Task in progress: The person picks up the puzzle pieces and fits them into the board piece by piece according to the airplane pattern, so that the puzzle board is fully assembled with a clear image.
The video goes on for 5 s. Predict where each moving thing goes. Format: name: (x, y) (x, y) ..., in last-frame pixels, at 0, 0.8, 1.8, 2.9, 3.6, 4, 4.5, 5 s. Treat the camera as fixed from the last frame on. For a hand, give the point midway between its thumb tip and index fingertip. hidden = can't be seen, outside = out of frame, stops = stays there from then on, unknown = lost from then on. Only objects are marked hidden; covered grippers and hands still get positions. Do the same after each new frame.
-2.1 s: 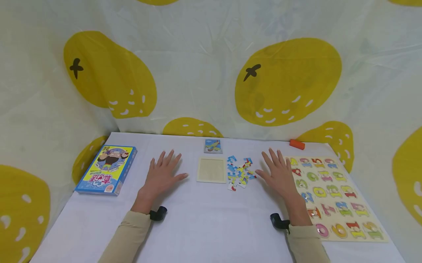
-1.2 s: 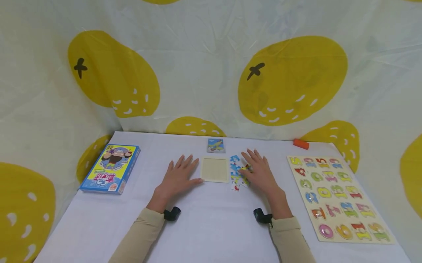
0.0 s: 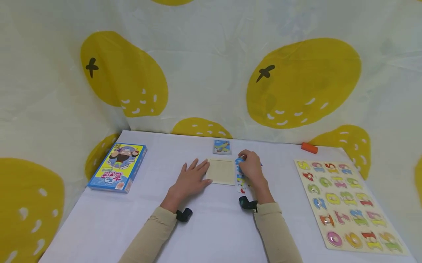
blue sky corner puzzle piece: (239, 160) (232, 161) (213, 164) stops
right hand: (245, 160) (238, 158) (220, 162) (222, 162) (241, 164) (244, 170) (245, 169) (241, 164)

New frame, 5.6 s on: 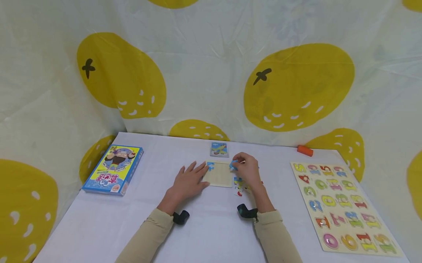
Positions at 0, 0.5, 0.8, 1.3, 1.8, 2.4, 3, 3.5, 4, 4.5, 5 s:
blue sky edge puzzle piece: (233, 167) (220, 166) stops
right hand: (237, 162) (229, 164) (225, 165) (225, 166) (224, 165) (225, 167) (225, 167) (235, 164) (257, 161) (259, 165) (260, 165)

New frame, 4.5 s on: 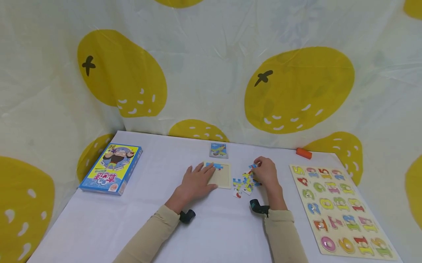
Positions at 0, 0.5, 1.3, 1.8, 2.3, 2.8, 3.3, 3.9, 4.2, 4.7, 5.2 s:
blue and red corner puzzle piece: (253, 167) (254, 167) (234, 165) (226, 168) stops
right hand: (258, 167) (259, 167) (241, 164) (231, 166) (229, 166) (228, 169) (228, 169) (230, 169) (234, 168) (240, 177) (241, 181)

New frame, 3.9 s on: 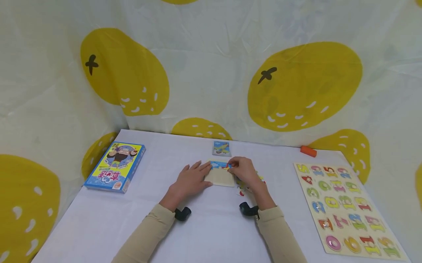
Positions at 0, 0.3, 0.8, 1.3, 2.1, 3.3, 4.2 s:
blue, white and yellow edge puzzle piece: (240, 180) (240, 180) (240, 180) (239, 179) (239, 179) (237, 178) (224, 176)
right hand: (233, 168) (237, 167) (243, 176) (244, 180) (246, 180) (247, 177) (232, 174)

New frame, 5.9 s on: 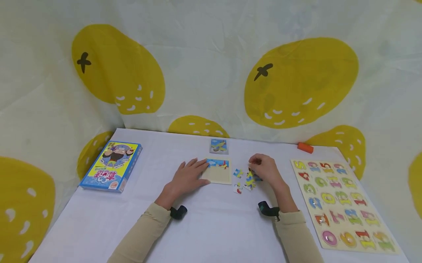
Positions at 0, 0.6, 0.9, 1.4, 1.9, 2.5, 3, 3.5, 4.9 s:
blue, white and yellow edge puzzle piece: (238, 173) (238, 173) (237, 172) (237, 174) (223, 169) (210, 169) stops
right hand: (255, 164) (260, 168) (243, 172) (240, 174) (231, 169) (218, 170) (218, 169) (219, 169) (255, 178)

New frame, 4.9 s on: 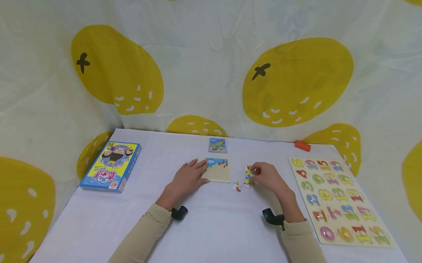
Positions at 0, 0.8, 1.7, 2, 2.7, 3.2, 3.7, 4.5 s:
yellow airplane center puzzle piece: (248, 180) (247, 179) (233, 172) (225, 173) (218, 169) stops
right hand: (254, 176) (252, 183) (238, 170) (229, 170) (223, 166) stops

